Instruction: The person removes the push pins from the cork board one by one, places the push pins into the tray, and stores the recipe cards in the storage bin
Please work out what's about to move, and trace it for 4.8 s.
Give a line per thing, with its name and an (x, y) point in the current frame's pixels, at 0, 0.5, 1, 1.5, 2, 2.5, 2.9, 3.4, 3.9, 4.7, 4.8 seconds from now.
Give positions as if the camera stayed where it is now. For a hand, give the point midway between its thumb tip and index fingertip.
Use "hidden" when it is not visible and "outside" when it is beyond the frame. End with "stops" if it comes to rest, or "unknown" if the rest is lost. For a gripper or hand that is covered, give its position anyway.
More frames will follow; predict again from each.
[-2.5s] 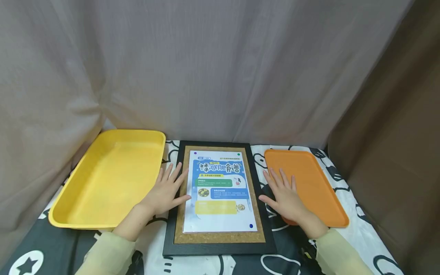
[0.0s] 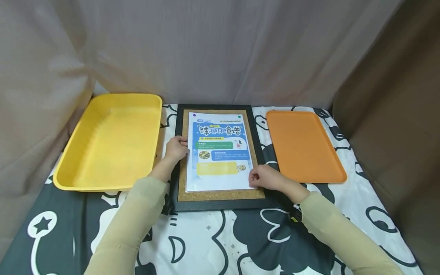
blue push pin: hidden hidden (251, 184) (253, 187) (260, 167) (282, 136) (291, 128) (290, 136) stops
right hand: (258, 185) (258, 185) (258, 183) (261, 188) (267, 166) (288, 136) (297, 127) (296, 133) (295, 136) (277, 117) (269, 115)

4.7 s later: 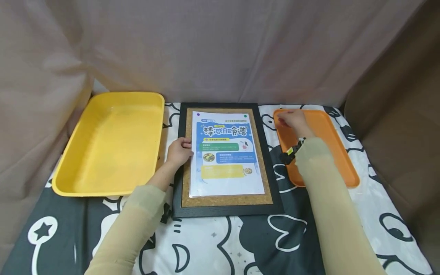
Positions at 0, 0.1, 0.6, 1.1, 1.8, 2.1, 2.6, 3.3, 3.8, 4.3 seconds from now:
green push pin: (245, 116) (245, 116) (245, 116) (246, 116) (245, 117) (245, 117) (242, 117) (240, 119) (245, 121) (257, 123)
right hand: (286, 116) (277, 114) (254, 115) (253, 117) (253, 117) (253, 118) (251, 119) (248, 119) (252, 122) (265, 124)

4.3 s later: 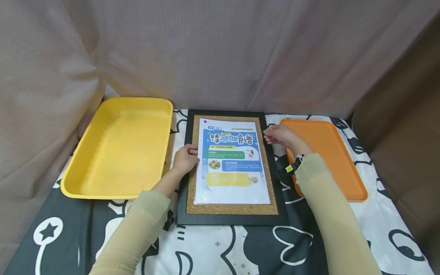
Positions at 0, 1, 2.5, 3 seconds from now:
green push pin: (263, 132) (299, 146) hidden hidden
right hand: (271, 133) (306, 146) (307, 141) unknown

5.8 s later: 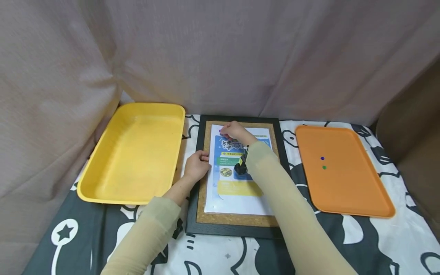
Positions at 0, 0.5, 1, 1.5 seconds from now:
purple push pin: (220, 131) (228, 137) (238, 142) hidden
right hand: (228, 133) (237, 140) (246, 144) unknown

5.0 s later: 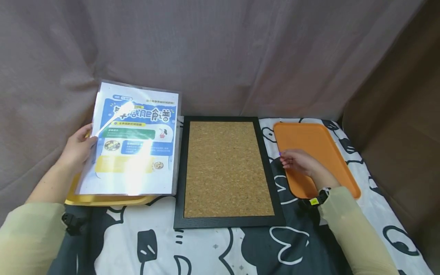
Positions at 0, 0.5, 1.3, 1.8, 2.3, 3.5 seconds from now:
purple push pin: (280, 154) (285, 155) (284, 156) (287, 156) (300, 158) (302, 171)
right hand: (287, 155) (290, 156) (291, 158) (293, 158) (305, 160) (311, 170)

